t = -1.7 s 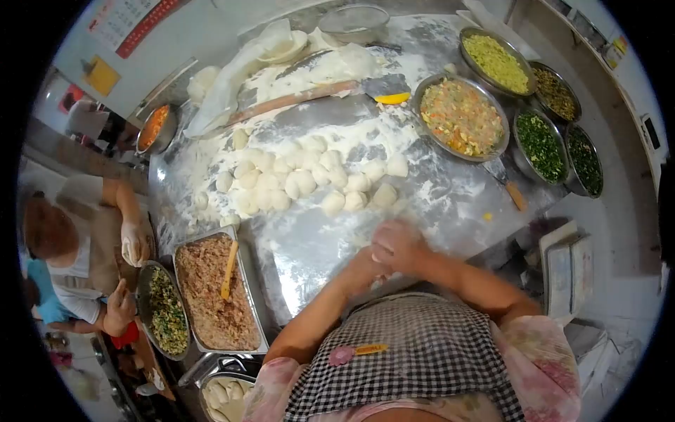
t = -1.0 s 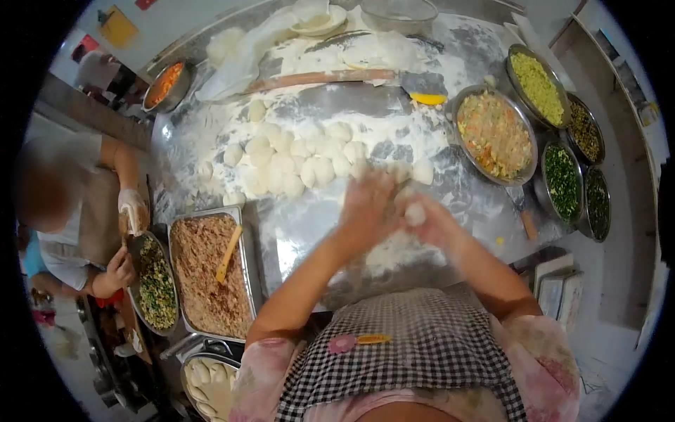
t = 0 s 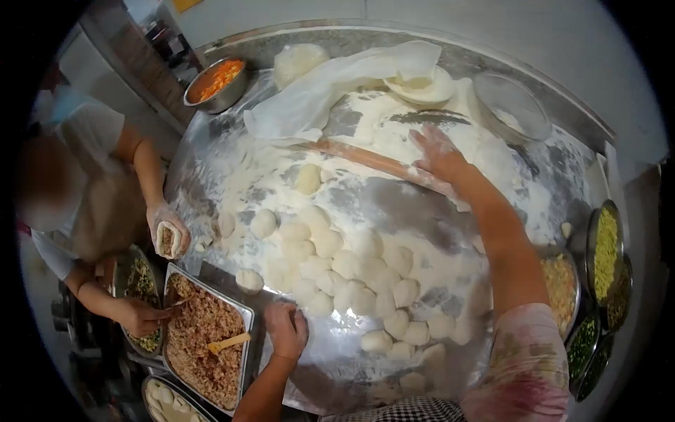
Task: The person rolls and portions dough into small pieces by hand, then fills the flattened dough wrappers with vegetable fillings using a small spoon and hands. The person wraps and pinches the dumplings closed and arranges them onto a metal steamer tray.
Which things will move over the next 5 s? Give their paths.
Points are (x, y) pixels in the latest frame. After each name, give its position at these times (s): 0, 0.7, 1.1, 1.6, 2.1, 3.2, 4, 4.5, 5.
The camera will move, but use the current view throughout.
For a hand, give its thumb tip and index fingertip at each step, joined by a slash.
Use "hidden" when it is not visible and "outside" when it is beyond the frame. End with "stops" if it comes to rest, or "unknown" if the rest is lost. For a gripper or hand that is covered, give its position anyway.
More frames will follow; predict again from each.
dough wrapper for meat dumpling: hidden hidden hidden hidden hidden (352, 313) (332, 377) hidden hidden
left hand: (298, 314)/(293, 309) (298, 314)/(294, 306) (298, 315)/(293, 309) (347, 304)/(322, 286) (325, 355)/(313, 336) (390, 391)/(399, 371) (327, 391)/(330, 389) (356, 377)/(362, 362) (355, 385)/(342, 353)
right hand: (417, 162)/(414, 132) (406, 145)/(412, 136) (444, 318)/(441, 300) (362, 389)/(366, 363) (351, 388)/(348, 362) (392, 381)/(415, 355) (406, 391)/(405, 372) (409, 389)/(405, 372) (444, 345)/(442, 330)

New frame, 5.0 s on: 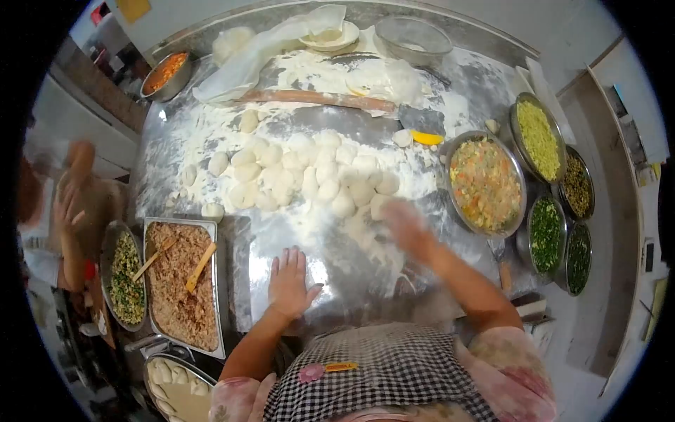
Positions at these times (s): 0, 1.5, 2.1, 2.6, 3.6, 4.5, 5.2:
wooden filling spatula: (200, 267) (200, 267) (200, 267) (200, 267) (200, 267) (208, 278) (184, 287)
dough wrapper for meat dumpling: hidden (280, 293) hidden hidden (253, 338) (195, 362) (178, 329)
left hand: (320, 285)/(299, 252) (236, 265)/(228, 248) (312, 273)/(290, 243) (319, 294)/(298, 265) (267, 334)/(250, 324) (199, 360)/(187, 354) (184, 327)/(169, 321)
right hand: (387, 222)/(382, 211) (284, 290)/(280, 280) (402, 234)/(398, 208) (378, 282)/(362, 264) (220, 311)/(214, 302) (204, 273)/(206, 271) (183, 293)/(181, 293)

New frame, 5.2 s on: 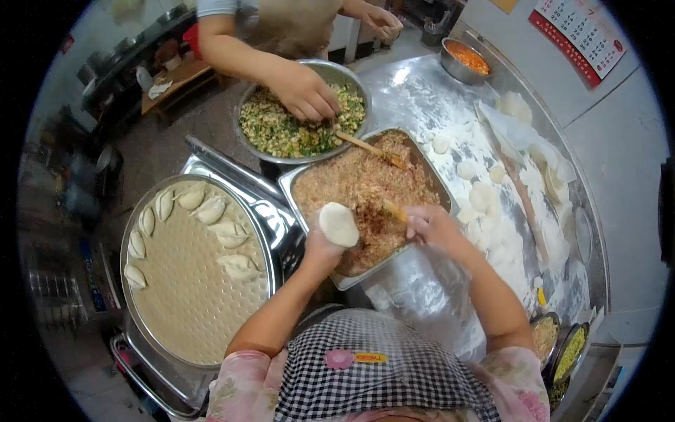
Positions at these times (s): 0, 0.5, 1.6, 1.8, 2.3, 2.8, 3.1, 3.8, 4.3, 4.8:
wooden filling spatula: (399, 212) (385, 216) (388, 220) (382, 220) (394, 237) (423, 213) (405, 220) (383, 237) (404, 204) (376, 248)
dough wrapper for meat dumpling: (339, 225) (355, 196) (332, 227) (347, 224) (359, 232) (385, 244) (361, 232) (356, 224) (353, 233) (362, 247)
left hand: (354, 233)/(337, 208) (379, 216)/(350, 174) (354, 243)/(337, 209) (370, 246)/(353, 203) (378, 254)/(374, 212) (399, 274)/(408, 216) (384, 266)/(377, 205) (369, 238)/(366, 203) (370, 260)/(361, 206) (382, 273)/(376, 227)
right hand: (411, 221)/(399, 215) (421, 249)/(400, 220) (418, 239)/(402, 225) (424, 245)/(407, 226) (443, 251)/(421, 236) (403, 252)/(404, 213) (440, 250)/(427, 224) (422, 254)/(401, 234) (434, 225)/(424, 212) (423, 271)/(402, 255)

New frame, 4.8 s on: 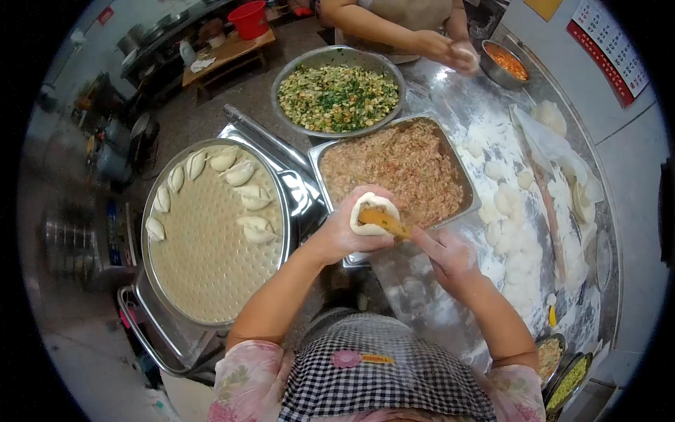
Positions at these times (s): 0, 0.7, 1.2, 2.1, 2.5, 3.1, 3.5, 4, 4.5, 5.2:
wooden filling spatula: (390, 224) (409, 214) (422, 226) (315, 293) (247, 261) (231, 264) (340, 217) (440, 312) (493, 362) (480, 401)
dough wrapper for meat dumpling: (374, 215) (361, 224) (369, 251) (335, 320) (308, 304) (274, 282) (257, 270) stops
left hand: (391, 244)/(391, 198) (374, 244)/(372, 209) (385, 269)/(386, 236) (343, 313)/(339, 286) (260, 283)/(251, 251) (244, 275)/(245, 268) (230, 268)/(230, 250) (297, 311)/(306, 302) (452, 334)/(461, 317) (493, 297)/(514, 278)
right hand: (433, 253)/(413, 231) (444, 242)/(429, 220) (403, 279)/(405, 245) (340, 311)/(328, 301) (260, 280)/(252, 272) (253, 275)/(251, 264) (353, 246)/(356, 228) (441, 247)/(442, 241) (483, 385)/(490, 374) (469, 412)/(477, 406)

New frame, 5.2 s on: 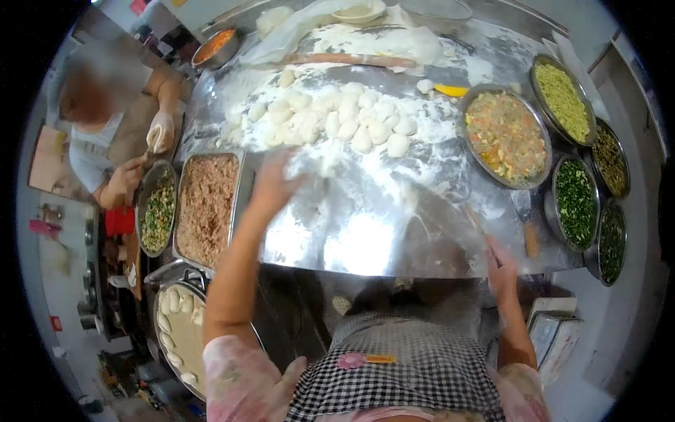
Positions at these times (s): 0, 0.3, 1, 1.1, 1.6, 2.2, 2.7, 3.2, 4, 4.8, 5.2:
wooden filling spatula: (482, 232) (492, 242) (445, 223) (438, 227) (415, 228) (414, 229) (442, 238) (419, 89) (346, 161) (354, 197) (432, 214)
dough wrapper for chive dumpling: hidden (356, 137) (362, 224) (362, 224) (362, 224) (374, 219) (367, 223) (360, 228) stops
left hand: (303, 178)/(295, 147) (367, 148)/(361, 136) (317, 215)/(305, 207) (319, 213)/(308, 206) (201, 200)/(197, 196) (377, 239)/(385, 214) (396, 234)/(386, 196) (340, 196)/(328, 171) (353, 206)/(346, 176) (320, 199)/(319, 185) (397, 224)/(384, 187)
right hand: (488, 253)/(488, 239) (500, 264)/(500, 250) (461, 245)/(456, 233) (455, 250)/(450, 237) (426, 246)/(422, 231) (429, 256)/(429, 240) (448, 260)/(449, 244) (426, 115)/(426, 119) (368, 186)/(367, 183) (360, 226)/(367, 215) (432, 238)/(432, 235)

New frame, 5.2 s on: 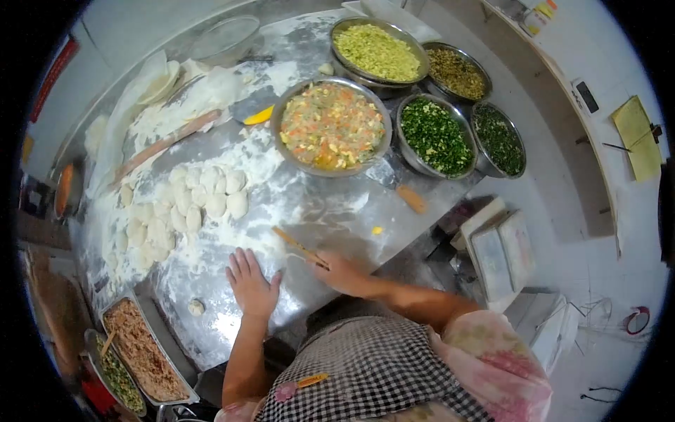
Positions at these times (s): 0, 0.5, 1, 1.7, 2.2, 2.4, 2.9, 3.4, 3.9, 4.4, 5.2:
wooden filling spatula: (299, 247) (298, 249) (279, 223) (441, 145) (450, 132) (455, 146) (452, 125) (468, 145) (462, 146) (459, 142) (470, 106)
dough wrapper for chive dumpling: (255, 295) (256, 295) (285, 267) (426, 139) (420, 136) (428, 140) (417, 135) (426, 146) (435, 144) (436, 138) (459, 131)
left hand: (277, 274)/(246, 251) (250, 295)/(240, 299) (302, 260)/(293, 247) (442, 139)/(433, 133) (427, 141)/(417, 132) (436, 145)/(422, 127) (428, 141)/(410, 130) (428, 154)/(420, 135) (438, 153)/(430, 131) (441, 146)/(435, 124) (476, 135)/(458, 116)
right hand: (313, 268)/(313, 262) (312, 270)/(312, 271) (298, 251)/(296, 242) (454, 153)/(445, 148) (463, 141)/(455, 140) (469, 155)/(455, 148) (468, 133)/(458, 132) (482, 154)/(472, 154) (479, 159)/(465, 150) (477, 158)/(464, 149) (476, 136)/(463, 126)

